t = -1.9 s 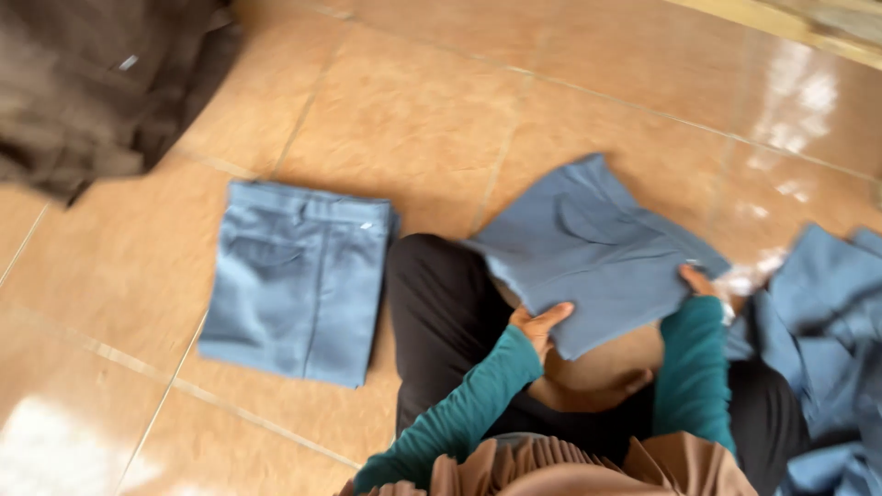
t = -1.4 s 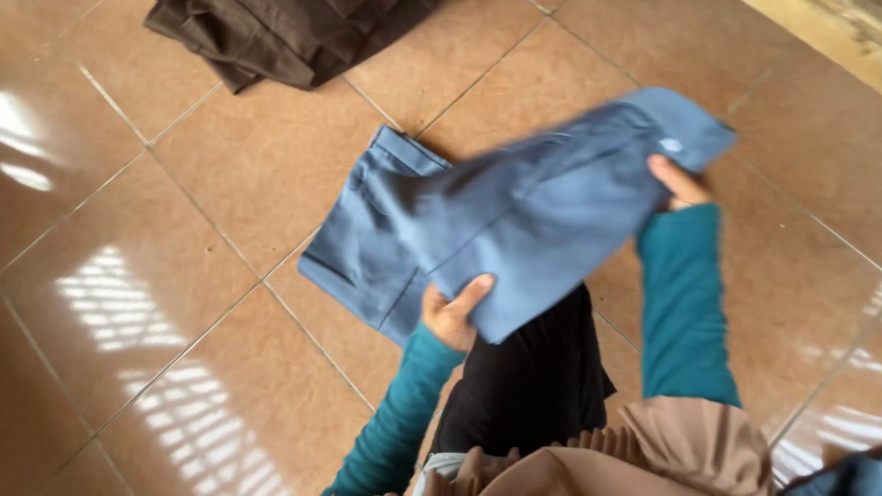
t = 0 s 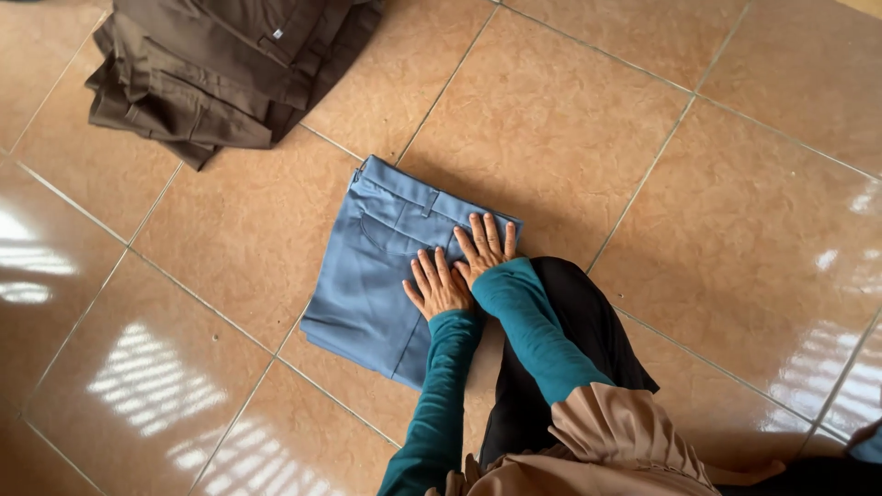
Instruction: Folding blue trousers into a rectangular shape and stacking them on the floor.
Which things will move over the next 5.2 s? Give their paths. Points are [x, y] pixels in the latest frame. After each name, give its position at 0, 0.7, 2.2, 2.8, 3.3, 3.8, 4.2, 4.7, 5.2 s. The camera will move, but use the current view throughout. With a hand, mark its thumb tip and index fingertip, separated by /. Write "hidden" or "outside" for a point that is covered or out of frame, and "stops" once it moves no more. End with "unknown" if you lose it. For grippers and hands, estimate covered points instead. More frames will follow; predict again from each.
left hand: [454, 273]/[437, 250] [458, 269]/[442, 248] outside outside outside outside outside outside outside
right hand: [458, 265]/[457, 228] [463, 260]/[467, 227] outside outside outside outside outside outside outside

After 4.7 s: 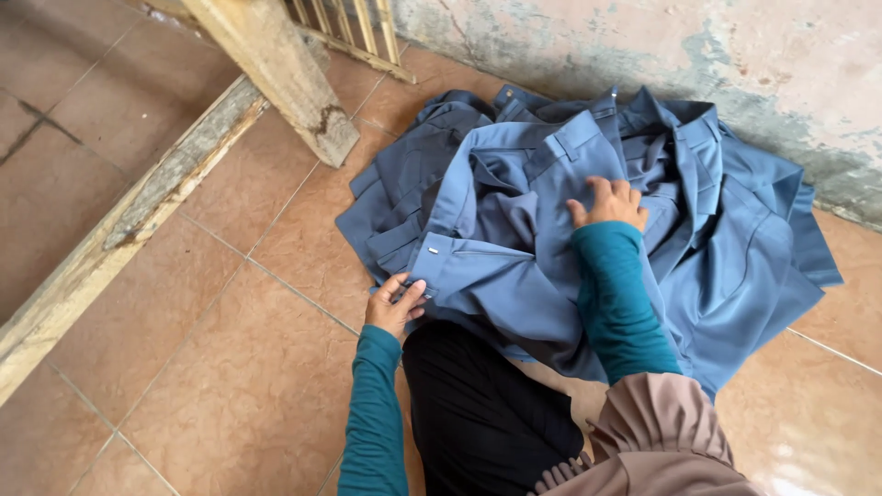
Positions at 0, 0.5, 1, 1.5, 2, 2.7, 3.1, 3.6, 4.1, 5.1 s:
blue trousers: [544, 255] [528, 241] [473, 269] [490, 299] [435, 317] [314, 405] [318, 396] [289, 421] [243, 474] [257, 468]
left hand: [422, 284]/[415, 274] [426, 293]/[422, 286] [347, 270]/[338, 272] [379, 316]/[374, 320] [278, 388]/[274, 400] outside [284, 456]/[314, 456] outside outside [292, 483]/[267, 471]
right hand: [570, 206]/[591, 188] [561, 196]/[577, 197] [449, 185]/[455, 183] [378, 370]/[378, 344] [366, 403]/[325, 391] [336, 457]/[301, 452] [346, 453]/[325, 443] [382, 420]/[363, 409] [365, 427]/[343, 422] [375, 354]/[386, 335]

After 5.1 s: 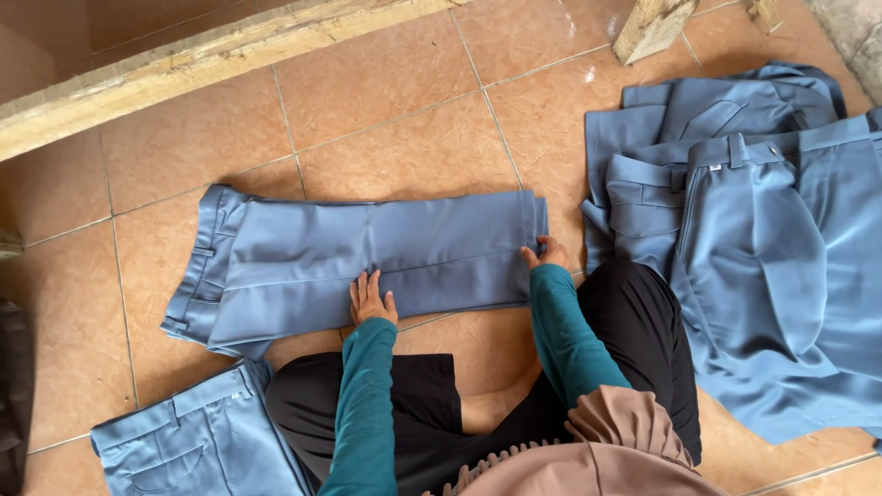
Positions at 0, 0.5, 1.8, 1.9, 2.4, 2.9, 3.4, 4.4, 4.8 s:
blue trousers: [365, 262] [374, 264] [378, 258] [377, 259] [377, 257] [391, 263] [434, 269] [376, 263] [374, 266]
left hand: [389, 294]/[377, 270] [398, 294]/[389, 271] [383, 200]/[379, 200] [383, 199]/[379, 199] [384, 250]/[385, 241] [415, 262]/[406, 250] [548, 276]/[546, 261] [432, 261]/[418, 236] [426, 259]/[412, 237]
right hand: [523, 248]/[539, 240] [544, 258]/[556, 244] [541, 259]/[556, 248] [540, 258]/[555, 247] [535, 261]/[564, 250] [562, 246]/[563, 233] [581, 251]/[585, 217] [438, 260]/[443, 232] [507, 235]/[525, 212]

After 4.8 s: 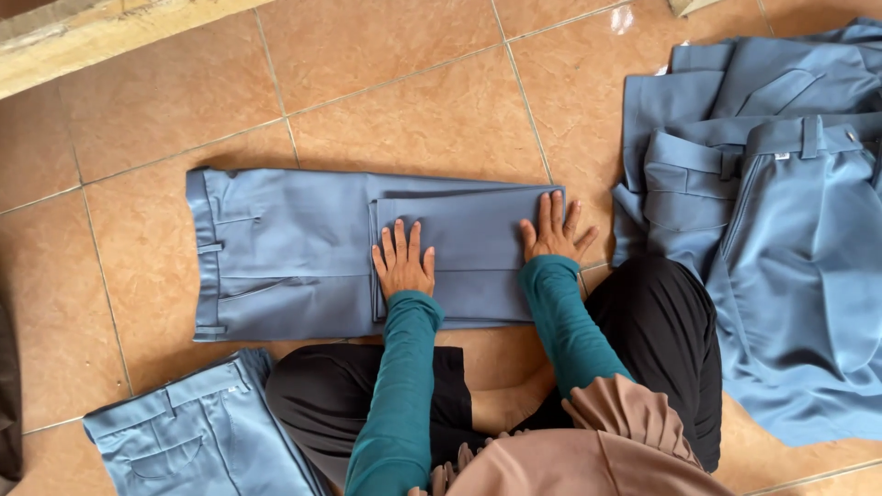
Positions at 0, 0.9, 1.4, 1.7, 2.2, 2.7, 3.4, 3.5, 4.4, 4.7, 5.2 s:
blue trousers: [379, 255] [379, 255] [379, 255] [379, 255] [379, 243] [458, 253] [456, 242] [458, 229] [475, 232] [460, 224] [460, 224]
left hand: [432, 248]/[416, 223] [431, 249]/[416, 225] [435, 250]/[416, 226] [443, 281]/[409, 260] [431, 288]/[403, 259] [500, 302]/[478, 272] [471, 320]/[499, 313] [491, 318]/[504, 327] [396, 309]/[384, 288] [428, 286]/[398, 265] [437, 275]/[406, 262]
right hand: [522, 223]/[544, 197] [455, 264]/[472, 227] [521, 252]/[544, 227] [525, 249]/[548, 225] [552, 246]/[571, 226] [655, 262]/[666, 230] [475, 284]/[487, 250] [485, 301]/[493, 265] [516, 273]/[525, 239] [508, 272]/[518, 240] [499, 231]/[492, 200]

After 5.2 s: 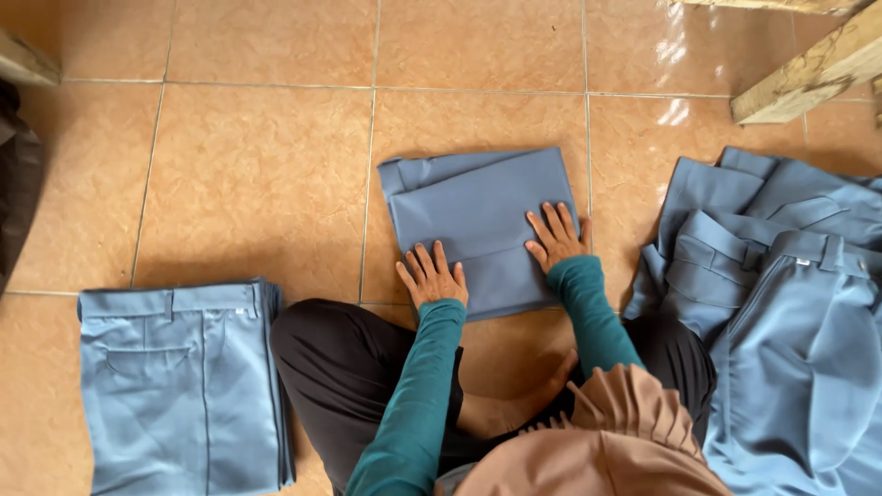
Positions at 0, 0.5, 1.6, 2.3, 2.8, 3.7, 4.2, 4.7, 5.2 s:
blue trousers: [482, 231] [482, 231] [482, 231] [482, 231] [482, 231] [482, 231] [482, 231] [482, 231] [498, 244]
left hand: [460, 264]/[436, 243] [457, 253]/[440, 228] [445, 239]/[436, 215] [455, 240]/[443, 214] [464, 246]/[454, 222] [465, 244]/[455, 221] [469, 250]/[458, 224] [443, 266]/[410, 242] [449, 278]/[420, 273]
right hand: [528, 243]/[530, 215] [464, 258]/[474, 226] [514, 155]/[533, 130] [425, 171]/[433, 135] [609, 238]/[620, 225] [555, 271]/[579, 249] [550, 268]/[575, 246] [551, 264]/[574, 244] [520, 333]/[549, 278]

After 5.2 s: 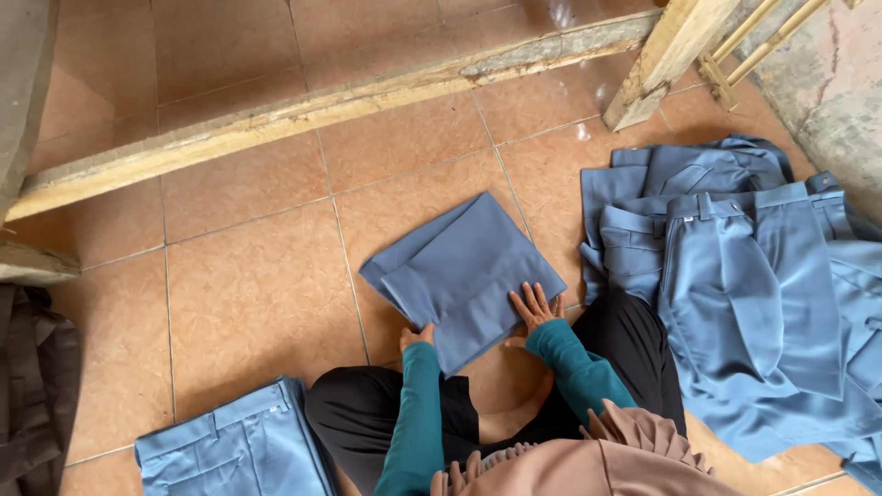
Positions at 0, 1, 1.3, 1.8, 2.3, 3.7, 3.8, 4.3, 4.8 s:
blue trousers: [463, 280] [464, 266] [466, 264] [462, 277] [467, 274] [464, 279] [464, 286] [466, 296] [349, 340]
left hand: [434, 322]/[410, 326] [483, 324]/[491, 342] [433, 311]/[430, 328] [449, 337]/[423, 312] [513, 342]/[501, 308] [488, 342]/[482, 347] [480, 352]/[472, 356] [456, 359]/[441, 353] [338, 432]/[322, 422]
right hand: [502, 345]/[510, 293] [504, 323]/[518, 308] [520, 319]/[526, 304] [527, 320]/[533, 304] [528, 284]/[534, 284] [506, 279]/[511, 263] [518, 284]/[527, 269] [534, 271]/[557, 263] [380, 259]/[389, 242]

